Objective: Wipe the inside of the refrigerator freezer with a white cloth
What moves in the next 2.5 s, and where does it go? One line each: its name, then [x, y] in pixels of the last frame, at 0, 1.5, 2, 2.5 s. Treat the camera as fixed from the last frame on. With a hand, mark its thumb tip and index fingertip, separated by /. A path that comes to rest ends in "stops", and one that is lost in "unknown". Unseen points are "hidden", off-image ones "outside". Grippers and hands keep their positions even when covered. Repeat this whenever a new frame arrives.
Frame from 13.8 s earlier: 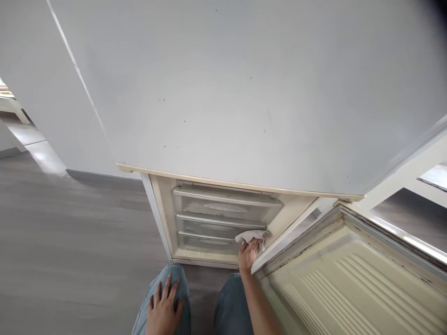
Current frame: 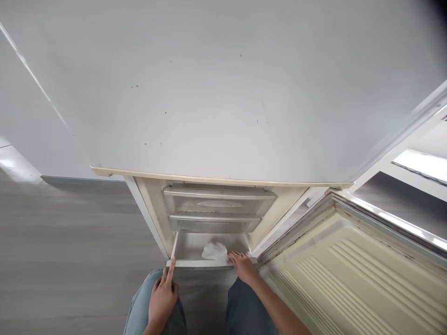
white cloth: [215, 252] [245, 287] [238, 259] [237, 255]
clear plastic freezer drawer: [211, 253] hidden [211, 244] [207, 238]
right hand: [230, 258]/[225, 261] [262, 267]/[244, 274] [247, 244]/[240, 253] [240, 240]/[235, 245]

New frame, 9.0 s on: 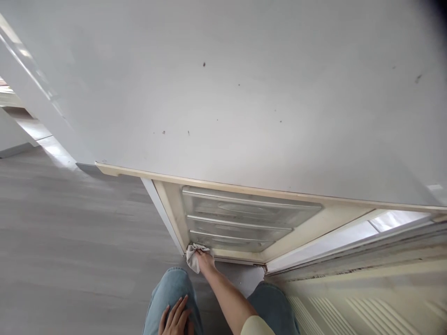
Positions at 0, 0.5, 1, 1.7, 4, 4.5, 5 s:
white cloth: [196, 256] [228, 257] [273, 258] [339, 211] hidden [330, 334] hidden

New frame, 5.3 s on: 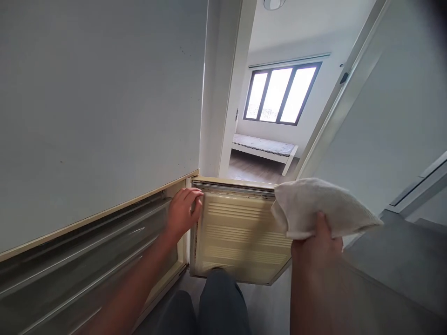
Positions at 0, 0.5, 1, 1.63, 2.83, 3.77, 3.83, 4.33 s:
white cloth: [318, 208] [211, 177] [285, 187] [355, 205] [238, 191] [251, 199] [235, 200] [247, 215]
cream ribbed freezer door: [244, 233] [244, 233] [253, 228] [242, 226] [245, 218] [243, 219] [244, 219] [249, 221]
left hand: [199, 197]/[204, 194] [189, 208]/[196, 204] [223, 176]/[226, 173] [226, 175]/[226, 179] stops
right hand: [313, 213]/[314, 206] [201, 189]/[202, 173] [272, 193]/[271, 182] [364, 198]/[347, 196] [228, 207]/[227, 191] [231, 209]/[244, 196] [216, 214]/[224, 198] [233, 228]/[236, 211]

